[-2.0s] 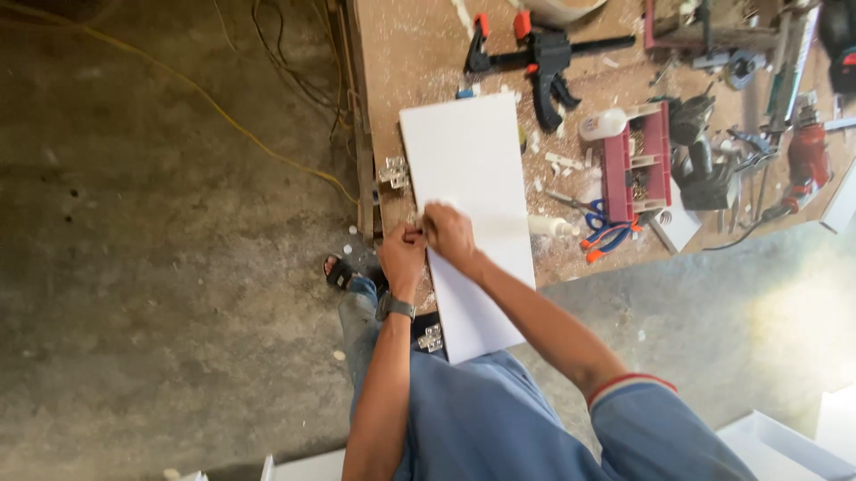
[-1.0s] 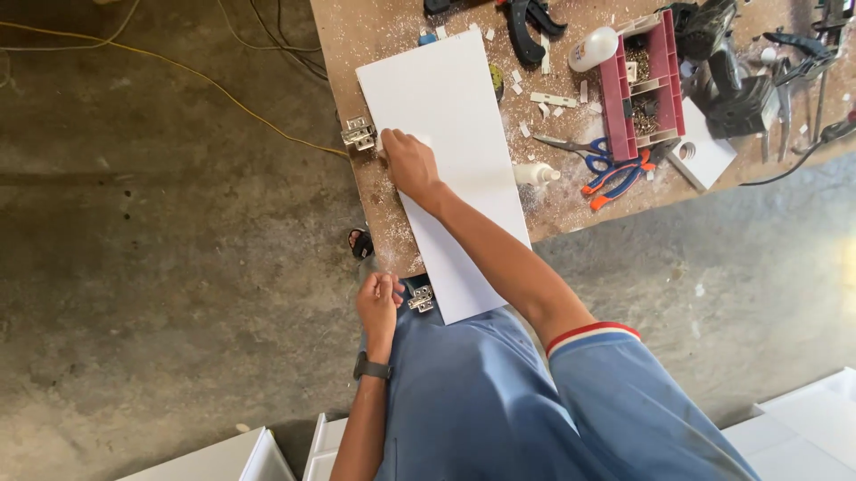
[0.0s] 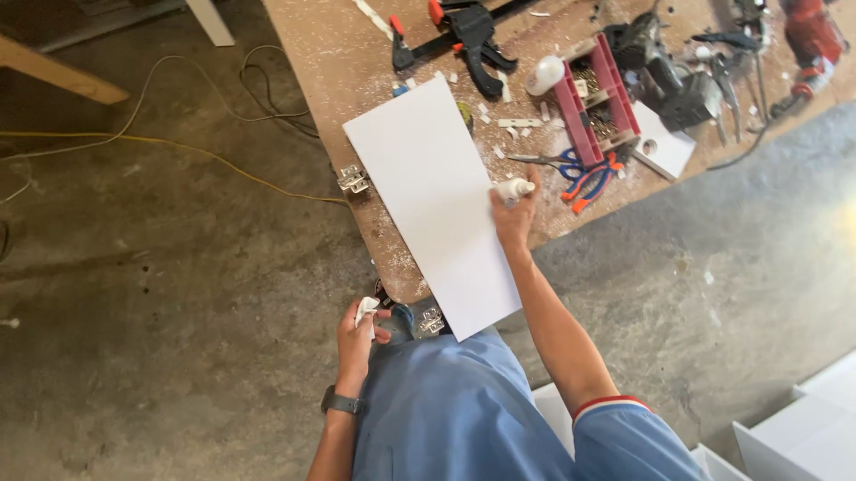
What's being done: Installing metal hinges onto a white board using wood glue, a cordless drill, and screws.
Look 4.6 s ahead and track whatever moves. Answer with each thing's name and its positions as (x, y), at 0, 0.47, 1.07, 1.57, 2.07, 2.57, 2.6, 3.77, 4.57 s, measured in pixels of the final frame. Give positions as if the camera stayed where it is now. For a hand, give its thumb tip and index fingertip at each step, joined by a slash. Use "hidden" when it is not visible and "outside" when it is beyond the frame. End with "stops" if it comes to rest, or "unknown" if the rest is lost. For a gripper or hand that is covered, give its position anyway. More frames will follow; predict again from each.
white wiping cloth: (365, 310) (367, 305) (340, 327) (337, 336) (339, 339) (338, 343) (338, 343) (321, 223) (400, 185)
small white spray bottle: (512, 190) (435, 216) (414, 216) (396, 205) (395, 197) (388, 175) (387, 175) (499, 144) (533, 184)
left hand: (368, 309)/(376, 300) (354, 293)/(373, 293) (334, 320)/(347, 311) (331, 330)/(343, 321) (332, 334)/(344, 325) (332, 338)/(343, 330) (332, 338)/(343, 330) (322, 221)/(318, 212) (388, 168)/(384, 169)
right hand: (492, 194)/(531, 171) (421, 206)/(416, 167) (409, 198)/(388, 173) (393, 218)/(378, 178) (390, 211)/(380, 166) (382, 190)/(369, 142) (381, 188)/(368, 141) (477, 142)/(510, 108) (526, 175)/(563, 152)

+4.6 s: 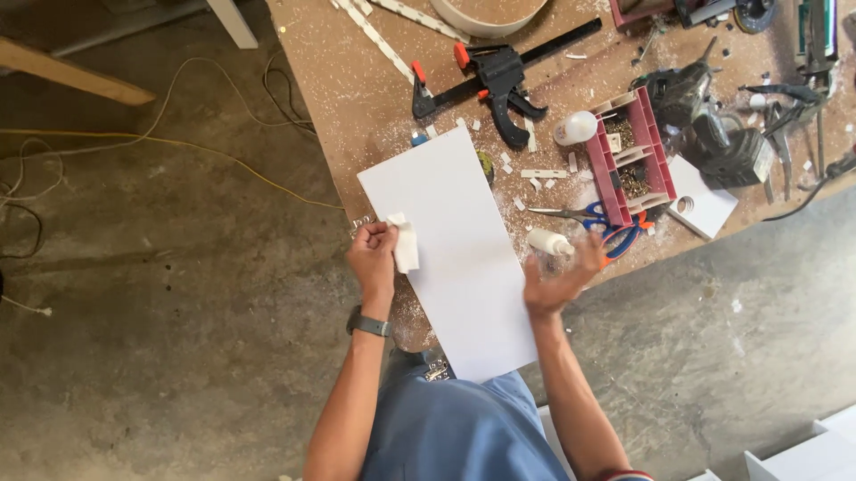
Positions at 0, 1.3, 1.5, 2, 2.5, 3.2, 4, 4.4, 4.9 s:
white wiping cloth: (404, 244) (362, 208) (425, 138) (442, 136) (440, 129) (456, 116) (459, 120) (365, 162) (349, 179)
left hand: (392, 227)/(389, 227) (397, 260)/(393, 251) stops
right hand: (536, 250)/(576, 236) (377, 215)/(366, 212) (425, 146)/(427, 150) (442, 132)/(447, 142) (440, 131)/(445, 138) (450, 125)/(452, 134) (450, 130)/(453, 138) (361, 168)/(365, 170) (357, 192)/(349, 188)

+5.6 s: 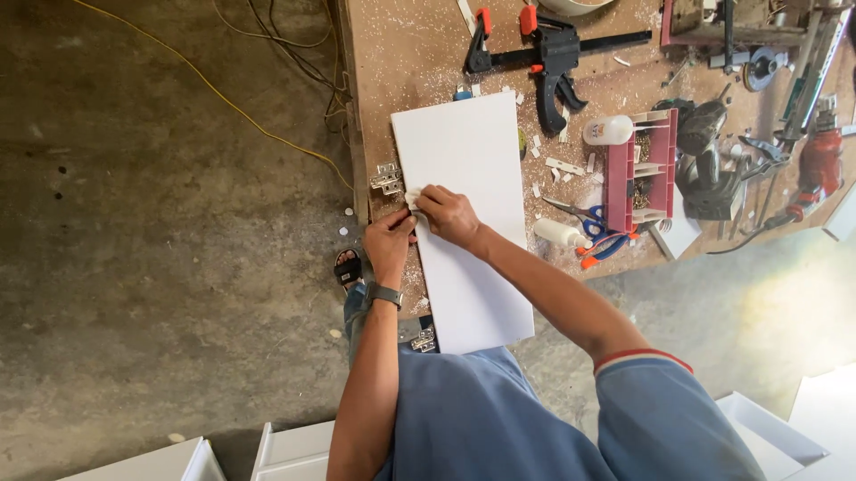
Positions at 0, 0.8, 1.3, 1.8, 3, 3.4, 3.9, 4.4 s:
white wiping cloth: (413, 199) (413, 216) (407, 179) (399, 121) (455, 206) (528, 351) (514, 337) (508, 357)
left hand: (413, 217)/(408, 208) (371, 207)/(368, 189) (375, 174)/(378, 169) (376, 177)/(377, 170) (373, 180)/(374, 185) (375, 194)/(354, 184) (420, 224)/(404, 198) (424, 227)/(407, 201)
right hand: (416, 201)/(417, 200) (415, 218)/(415, 217) (411, 190)/(407, 183) (405, 131)/(401, 129) (461, 221)/(454, 201) (533, 350)/(539, 350) (517, 334)/(520, 340) (511, 357)/(513, 359)

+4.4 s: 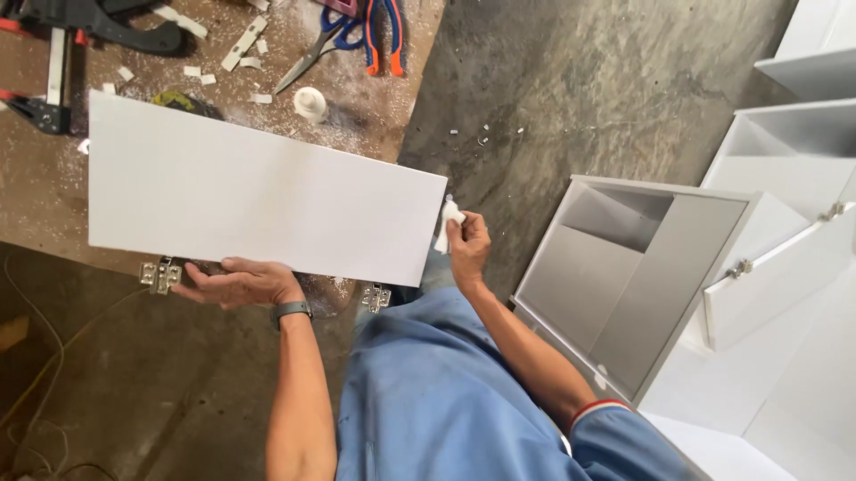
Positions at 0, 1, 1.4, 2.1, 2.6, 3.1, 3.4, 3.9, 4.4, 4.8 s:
white wiping cloth: (448, 222) (429, 224) (432, 216) (419, 261) (426, 229) (433, 186) (426, 240) (432, 191) (439, 174) (452, 182)
right hand: (450, 219)/(454, 217) (432, 214)/(434, 222) (435, 206)/(440, 219) (421, 252)/(427, 262) (429, 220)/(434, 227) (436, 179)/(441, 185) (429, 227)/(435, 228) (440, 179)/(442, 184) (443, 167)/(446, 177) (452, 174)/(457, 181)

